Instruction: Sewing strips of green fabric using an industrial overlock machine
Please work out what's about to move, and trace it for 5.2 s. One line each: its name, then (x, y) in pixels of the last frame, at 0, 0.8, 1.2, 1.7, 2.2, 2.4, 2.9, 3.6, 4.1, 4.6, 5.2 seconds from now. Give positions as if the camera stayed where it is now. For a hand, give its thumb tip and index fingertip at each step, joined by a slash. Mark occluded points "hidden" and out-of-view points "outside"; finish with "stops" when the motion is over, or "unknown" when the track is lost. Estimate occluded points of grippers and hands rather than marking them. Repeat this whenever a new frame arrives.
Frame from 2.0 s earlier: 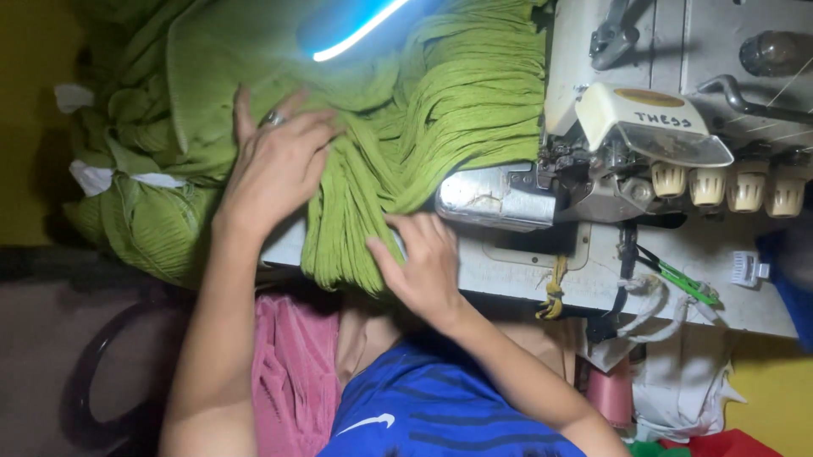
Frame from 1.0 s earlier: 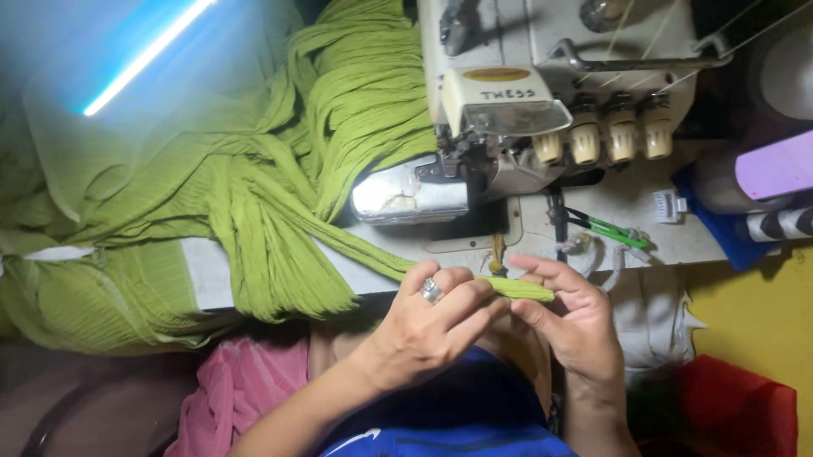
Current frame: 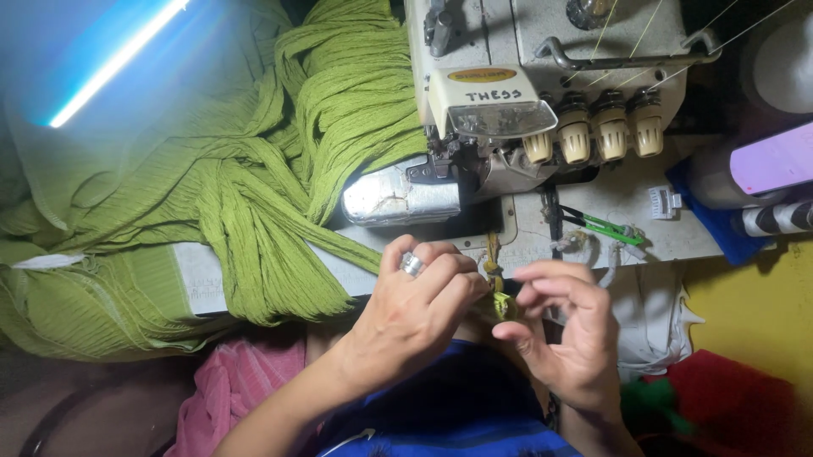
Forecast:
green fabric strip: (349, 250) (344, 261) (298, 232) (350, 208) (329, 181) (339, 154) (347, 170) (347, 170) hidden hidden hidden
green fabric strip: hidden hidden hidden hidden hidden hidden (270, 238) (255, 217) (358, 272) (357, 276) (343, 277)
left hand: (466, 291)/(479, 284) (467, 293)/(466, 293) (409, 236)/(391, 241) (407, 233)/(432, 186) (408, 222)/(426, 161) (389, 226)/(399, 173) (171, 219)/(207, 205) (143, 201)/(125, 155) (188, 206)/(202, 185) (512, 316)/(534, 305) (464, 284)/(459, 278)
right hand: (501, 334)/(543, 289) (496, 333)/(499, 264) (455, 213)/(449, 222) (471, 186)/(465, 180) (468, 194)/(440, 179) (441, 237)/(435, 227) (240, 295)/(277, 270) (180, 273)/(216, 252) (448, 318)/(434, 319) (575, 283)/(535, 313) (521, 285)/(522, 264)

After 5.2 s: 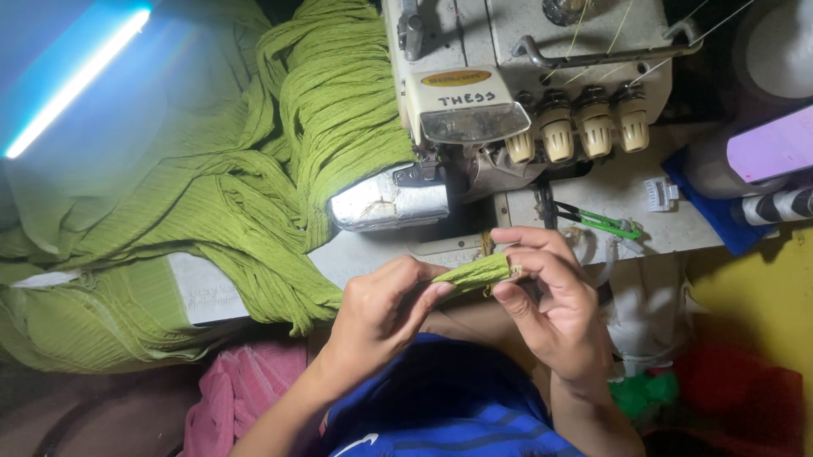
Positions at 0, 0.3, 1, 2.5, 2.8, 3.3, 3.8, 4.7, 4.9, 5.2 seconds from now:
green fabric strip: (324, 287) (326, 276) (312, 273) (344, 159) (340, 144) stops
green fabric strip: hidden hidden hidden hidden (287, 287) (295, 253) (408, 280) (357, 259) stops
left hand: (446, 289)/(440, 283) (471, 306)/(467, 268) (439, 293)/(410, 303) (343, 160)/(375, 177) (231, 239)/(248, 269) (197, 108)/(191, 57) (379, 300)/(388, 295) (509, 315)/(503, 304) (498, 307)/(493, 306) (498, 302)/(498, 301)
right hand: (500, 289)/(504, 266) (491, 292)/(492, 297) (477, 277)/(467, 282) (378, 284)/(364, 282) (266, 315)/(309, 296) (311, 288)/(303, 269) (502, 323)/(497, 286) (527, 325)/(553, 272) (518, 349)/(562, 289) (520, 331)/(533, 303)

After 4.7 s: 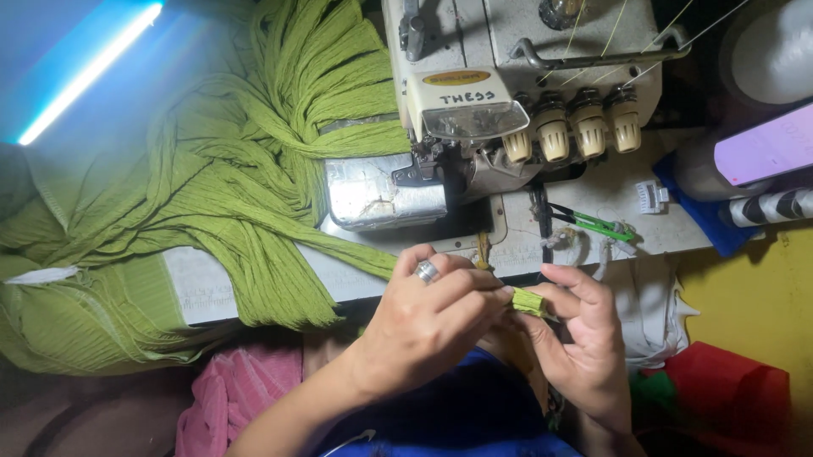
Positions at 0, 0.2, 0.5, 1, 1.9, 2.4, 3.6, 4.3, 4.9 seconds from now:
green fabric strip: (356, 254) (351, 259) (352, 255) (353, 254) (353, 258) (354, 199) (343, 153) stops
left hand: (505, 307)/(498, 297) (494, 299)/(490, 298) (494, 294)/(494, 293) (480, 288)/(486, 288) (481, 313)/(467, 299) (368, 162)/(374, 164) (185, 214)/(229, 213) (180, 162)/(200, 128) (421, 311)/(415, 301)
right hand: (522, 320)/(547, 267) (513, 342)/(555, 284) (515, 324)/(528, 296) (512, 296)/(521, 293) (517, 304)/(517, 303) (421, 183)/(443, 213) (304, 308)/(314, 314) (367, 297)/(358, 273) (454, 286)/(441, 265)

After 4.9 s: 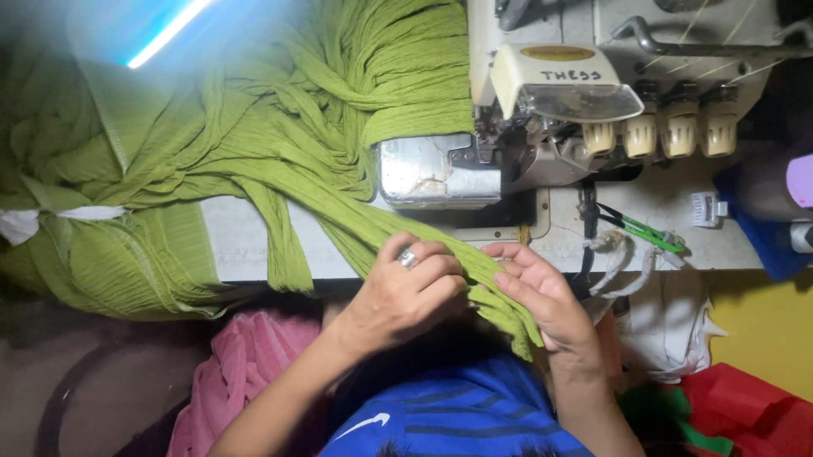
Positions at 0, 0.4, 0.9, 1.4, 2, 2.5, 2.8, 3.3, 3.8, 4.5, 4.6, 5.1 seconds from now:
green fabric strip: (375, 226) (400, 229) (405, 229) (404, 230) (392, 227) (392, 232) (382, 215) (391, 192) (381, 169) (401, 125) stops
green fabric strip: hidden hidden hidden hidden hidden hidden hidden hidden hidden (403, 229) (395, 240) (458, 248)
left hand: (469, 297)/(460, 286) (475, 286)/(462, 278) (522, 285)/(519, 274) (511, 279)/(513, 273) (545, 302)/(534, 277) (502, 293)/(483, 297) (467, 245)/(430, 252) (470, 218)/(496, 184) (455, 211)/(488, 163) (483, 304)/(505, 263) (492, 294)/(494, 256) (468, 244)/(463, 249)
right hand: (496, 276)/(483, 253) (496, 303)/(473, 264) (538, 287)/(595, 263) (552, 293)/(550, 297) (551, 294)/(557, 293) (522, 290)/(519, 284) (515, 229)/(524, 254) (497, 165)/(507, 177) (519, 186)/(495, 172) (503, 273)/(496, 275) (498, 263)/(500, 290) (549, 253)/(556, 229)

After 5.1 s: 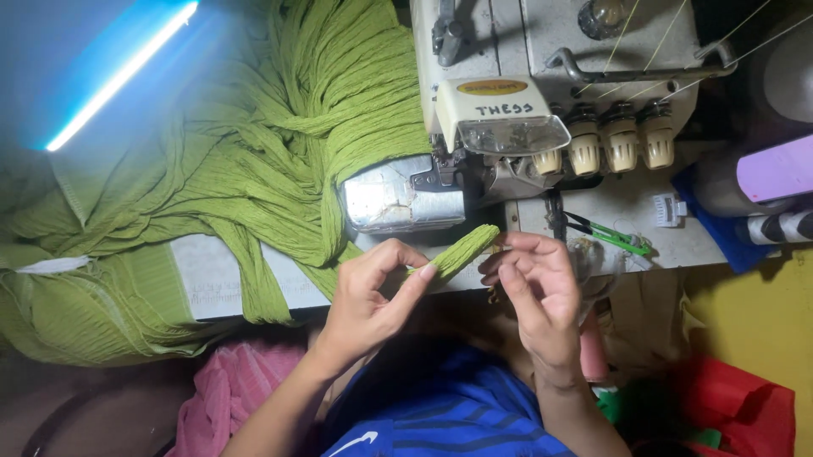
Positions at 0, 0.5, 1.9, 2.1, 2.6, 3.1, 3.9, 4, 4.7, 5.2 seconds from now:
green fabric strip: (426, 270) (423, 269) (375, 202) (374, 191) (359, 160) (359, 173) hidden hidden hidden hidden
green fabric strip: hidden hidden hidden hidden hidden (293, 292) (367, 273) (357, 274) (349, 252) (343, 257)
left hand: (430, 268)/(426, 274) (416, 257)/(420, 255) (420, 240)/(449, 201) (427, 236)/(446, 192) (411, 210)/(434, 175) (299, 212)/(304, 170) (430, 351)/(438, 327) (446, 340)/(459, 312) (455, 308)/(449, 310) (460, 322)/(454, 289)
right hand: (513, 268)/(519, 244) (471, 273)/(470, 266) (478, 215)/(473, 202) (475, 216)/(451, 201) (474, 212)/(451, 194) (306, 316)/(317, 286) (462, 321)/(476, 315) (450, 326)/(466, 318) (493, 331)/(509, 292) (475, 305)/(487, 299)

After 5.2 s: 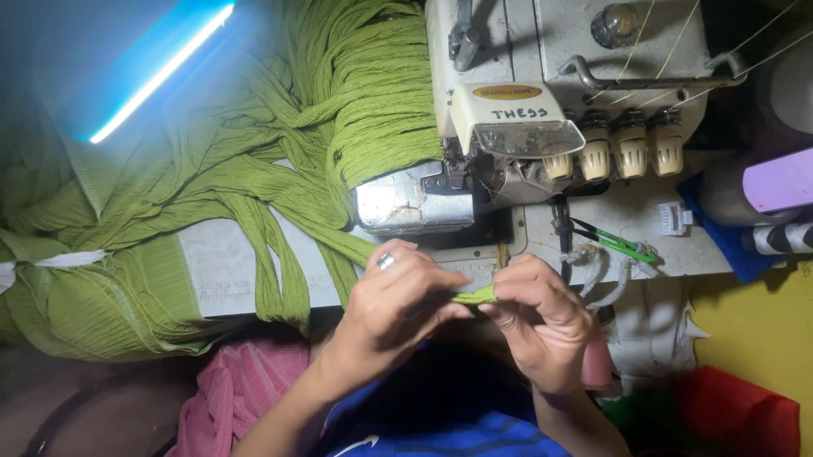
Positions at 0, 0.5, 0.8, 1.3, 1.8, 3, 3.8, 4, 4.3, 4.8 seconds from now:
green fabric strip: (356, 249) (348, 215) (360, 203) (359, 189) (363, 159) stops
green fabric strip: (339, 270) (339, 270) (339, 270) (339, 270) (336, 275) (348, 242) (338, 220) (347, 213) (358, 202) (359, 207)
left hand: (467, 317)/(461, 285) (436, 204)/(422, 197) (455, 215)/(459, 207) (437, 222)/(452, 193) (289, 163)/(334, 169) (437, 290)/(433, 301) (432, 213)/(398, 217) (449, 211)/(444, 208) (436, 222)/(448, 199) (434, 236)/(448, 218)
right hand: (482, 302)/(494, 297) (472, 200)/(469, 212) (464, 187)/(471, 201) (483, 208)/(459, 198) (333, 296)/(350, 290) (484, 288)/(500, 243) (457, 201)/(472, 229) (460, 191)/(475, 209) (486, 207)/(475, 194) (464, 202)/(473, 184)

